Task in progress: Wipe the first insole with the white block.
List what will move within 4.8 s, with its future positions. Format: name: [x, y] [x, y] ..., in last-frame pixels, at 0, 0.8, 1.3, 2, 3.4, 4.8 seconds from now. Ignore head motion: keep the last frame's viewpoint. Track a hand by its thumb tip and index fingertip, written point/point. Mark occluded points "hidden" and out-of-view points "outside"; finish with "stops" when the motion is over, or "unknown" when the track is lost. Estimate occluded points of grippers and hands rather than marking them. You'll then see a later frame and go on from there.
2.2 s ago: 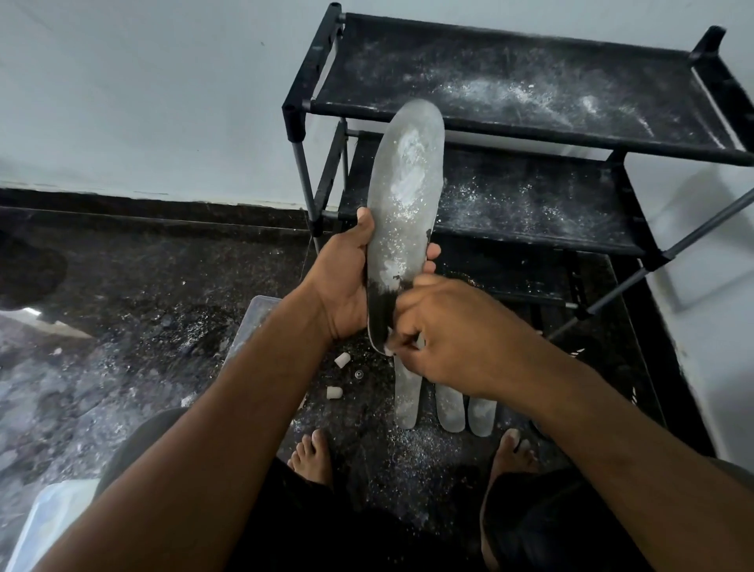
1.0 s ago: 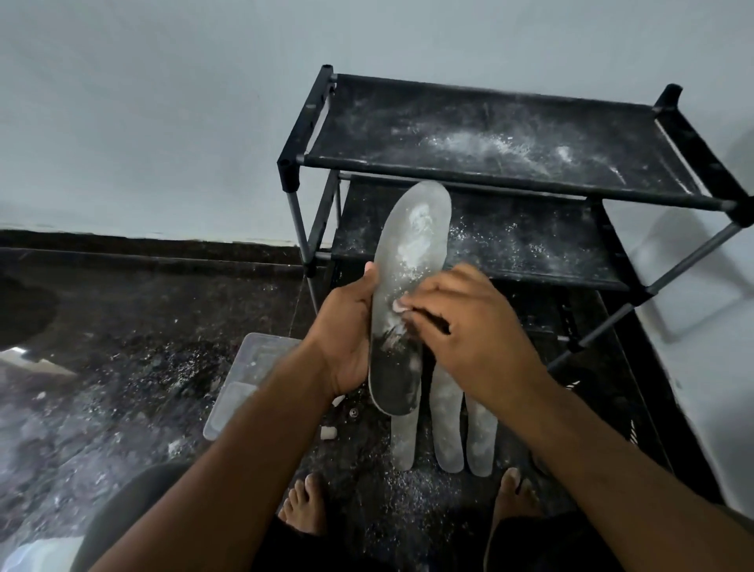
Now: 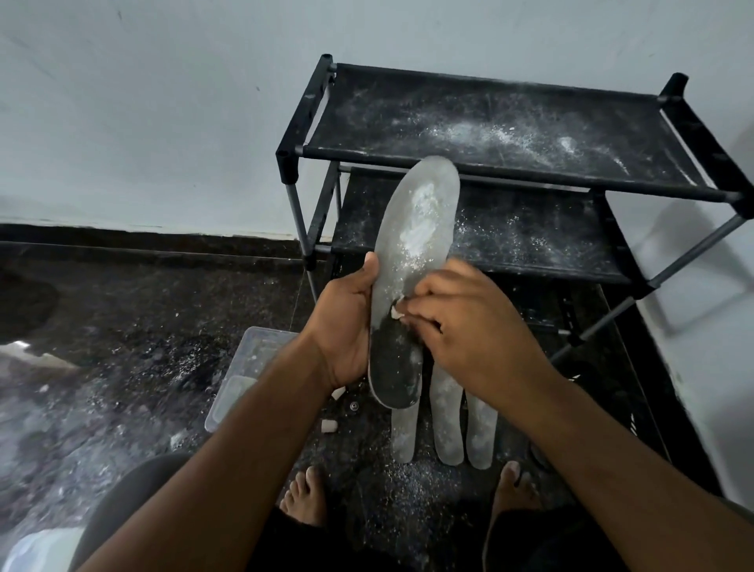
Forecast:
powder-coated dark insole: [404, 280] [405, 273] [402, 292] [401, 294] [394, 289] [388, 281]
small white block: [397, 311] [376, 327] [390, 321] [397, 311] [396, 330] [379, 358]
left hand: [376, 259]/[429, 277] [388, 266]/[433, 286] [393, 271]/[439, 289] [388, 269]/[438, 286] [374, 258]/[419, 282] [365, 250]/[415, 271]
right hand: [402, 323]/[396, 316] [378, 329]/[370, 328] [393, 321]/[389, 317] [399, 313]/[396, 310] [399, 340]/[395, 338] [381, 359]/[381, 356]

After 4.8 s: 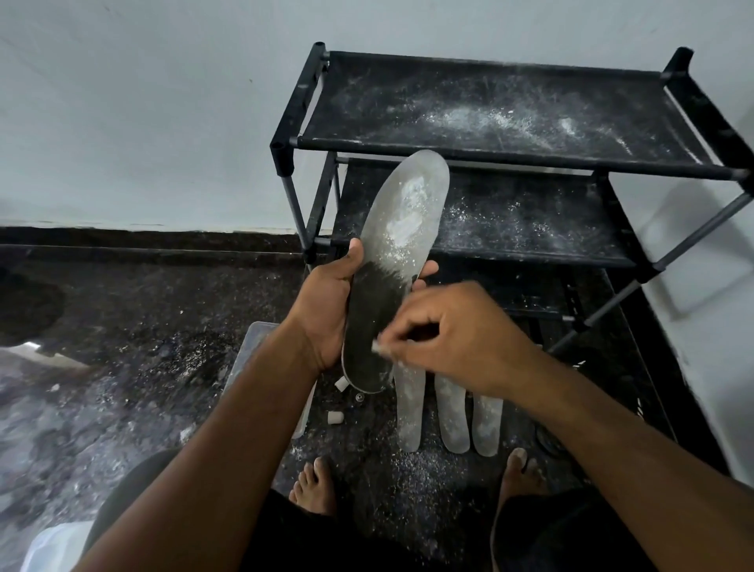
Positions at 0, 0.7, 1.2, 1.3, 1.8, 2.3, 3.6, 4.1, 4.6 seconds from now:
powder-coated dark insole: [388, 271] [382, 267] [380, 266] [377, 263] [375, 260] [372, 261] [380, 310] [374, 321] [377, 329]
small white block: [379, 348] [385, 345] [371, 356] [367, 363] [385, 314] [358, 361] [410, 284] [401, 333] [392, 299]
left hand: [363, 240]/[414, 261] [357, 240]/[414, 262] [351, 239]/[411, 259] [350, 239]/[410, 259] [349, 236]/[408, 253] [345, 238]/[410, 255] [378, 247]/[421, 285] [385, 256]/[418, 297] [398, 262]/[425, 306]
right hand: [381, 349]/[382, 347] [388, 349]/[388, 347] [373, 362]/[373, 362] [375, 361]/[375, 361] [385, 319]/[386, 319] [365, 359]/[366, 356] [420, 295]/[409, 286] [406, 327]/[400, 326] [399, 304]/[393, 305]

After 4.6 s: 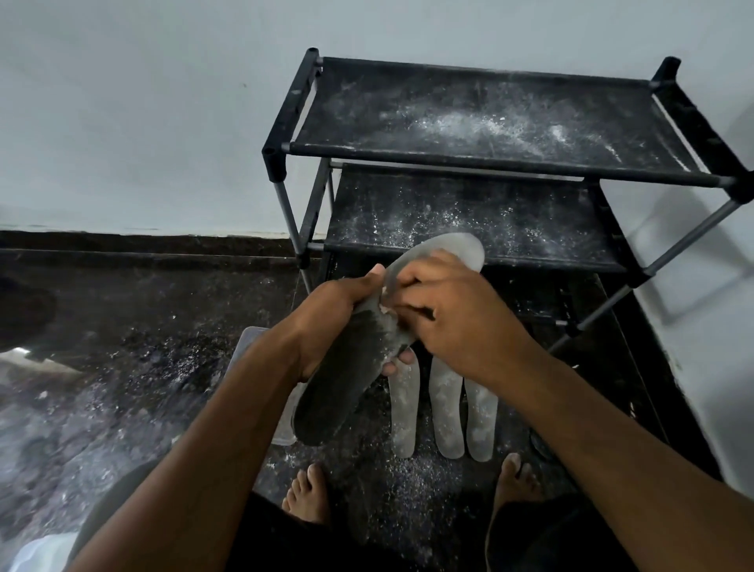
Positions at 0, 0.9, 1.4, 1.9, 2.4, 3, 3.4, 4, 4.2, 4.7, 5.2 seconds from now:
powder-coated dark insole: [369, 336] [354, 331] [393, 324] [385, 353] [389, 339] [385, 344] [370, 348] [363, 350] [361, 349] [362, 352] [362, 341]
small white block: [384, 305] [366, 350] [392, 275] [369, 324] [377, 308] [373, 319] [370, 326] [388, 310] [395, 296] [403, 315] [374, 324]
left hand: [390, 269]/[417, 313] [378, 266]/[404, 305] [388, 266]/[435, 282] [388, 277]/[416, 307] [380, 270]/[425, 294] [392, 273]/[436, 297] [393, 268]/[432, 305] [392, 272]/[420, 315] [388, 273]/[416, 316] [381, 273]/[415, 314] [381, 266]/[412, 304]
right hand: [391, 310]/[385, 312] [369, 355]/[361, 347] [398, 286]/[395, 271] [371, 332]/[370, 327] [383, 312]/[380, 302] [380, 326]/[369, 315] [377, 332]/[367, 324] [386, 320]/[383, 316] [400, 304]/[394, 298] [391, 326]/[395, 317] [376, 324]/[380, 323]

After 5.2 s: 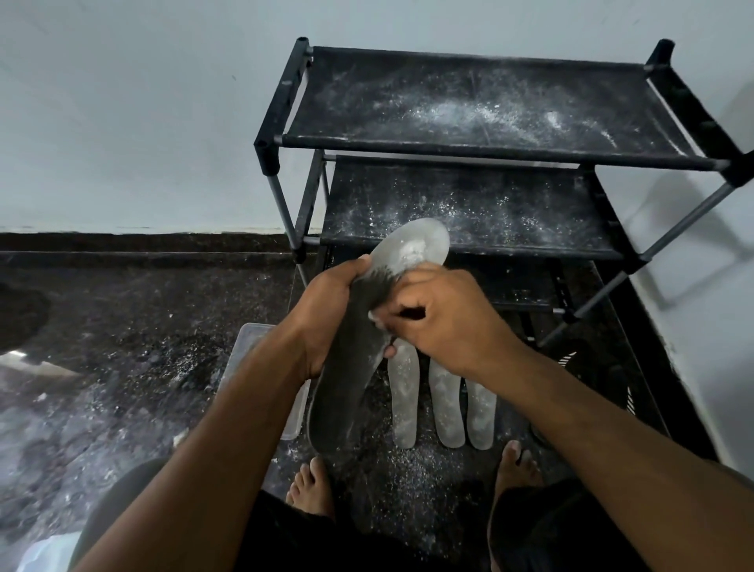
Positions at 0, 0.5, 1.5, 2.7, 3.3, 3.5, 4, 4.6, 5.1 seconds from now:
powder-coated dark insole: [362, 334] [370, 333] [362, 309] [338, 291] [323, 280] [319, 280] [336, 286] [366, 305] [363, 319]
small white block: [373, 316] [397, 287] [387, 289] [360, 318] [365, 362] [363, 366] [347, 355] [382, 305] [384, 301]
left hand: [379, 258]/[411, 295] [383, 259]/[417, 293] [344, 240]/[372, 257] [315, 241]/[360, 246] [298, 240]/[341, 232] [296, 240]/[338, 233] [306, 239]/[350, 240] [342, 241]/[383, 257] [358, 243]/[389, 271]
right hand: [375, 316]/[379, 316] [397, 289]/[397, 282] [390, 290]/[388, 289] [363, 322]/[363, 321] [367, 359]/[368, 353] [367, 369]/[364, 366] [354, 356]/[354, 351] [379, 309]/[380, 308] [384, 305]/[386, 306]

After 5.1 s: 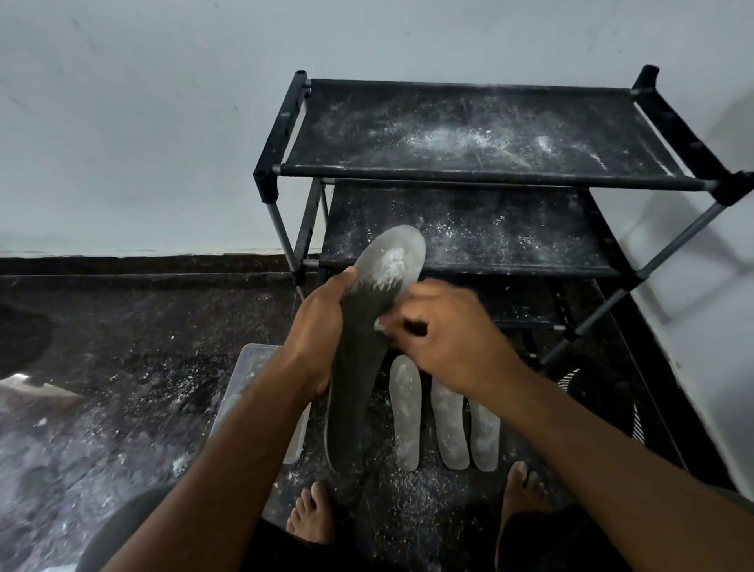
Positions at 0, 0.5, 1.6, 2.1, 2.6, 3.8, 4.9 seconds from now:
powder-coated dark insole: [360, 342] [374, 352] [362, 341] [371, 348] [394, 356] [392, 371] [398, 365]
small white block: [381, 324] [410, 289] [380, 331] [396, 296] [414, 281] [373, 312] [386, 300]
left hand: [354, 267]/[386, 294] [361, 270]/[394, 292] [344, 270]/[370, 284] [361, 275]/[390, 289] [377, 286]/[418, 297] [342, 267]/[420, 283] [385, 288]/[426, 301]
right hand: [381, 328]/[383, 329] [412, 293]/[410, 285] [382, 335]/[382, 333] [402, 303]/[400, 298] [416, 286]/[415, 278] [378, 315]/[374, 314] [388, 304]/[386, 302]

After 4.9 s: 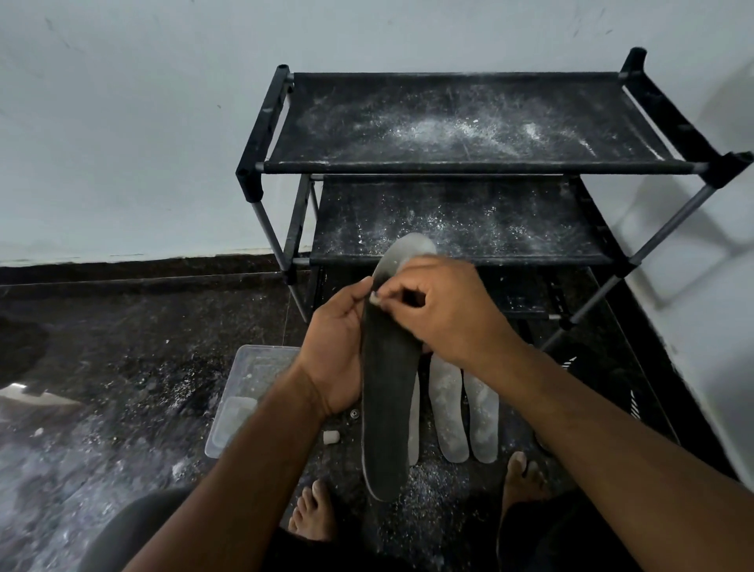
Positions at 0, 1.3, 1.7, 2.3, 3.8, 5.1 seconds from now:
powder-coated dark insole: [390, 362] [386, 363] [390, 366] [387, 371] stops
small white block: [375, 297] [383, 304] [393, 294] [389, 292] [386, 281] [400, 270]
left hand: [374, 285]/[416, 297] [371, 288]/[418, 293] [370, 291]/[417, 294] [372, 294]/[417, 292] [386, 297]/[427, 297] [390, 297]/[428, 284]
right hand: [377, 301]/[375, 299] [386, 307]/[386, 308] [396, 296]/[396, 296] [392, 298]/[390, 296] [392, 280]/[391, 279] [406, 271]/[403, 270]

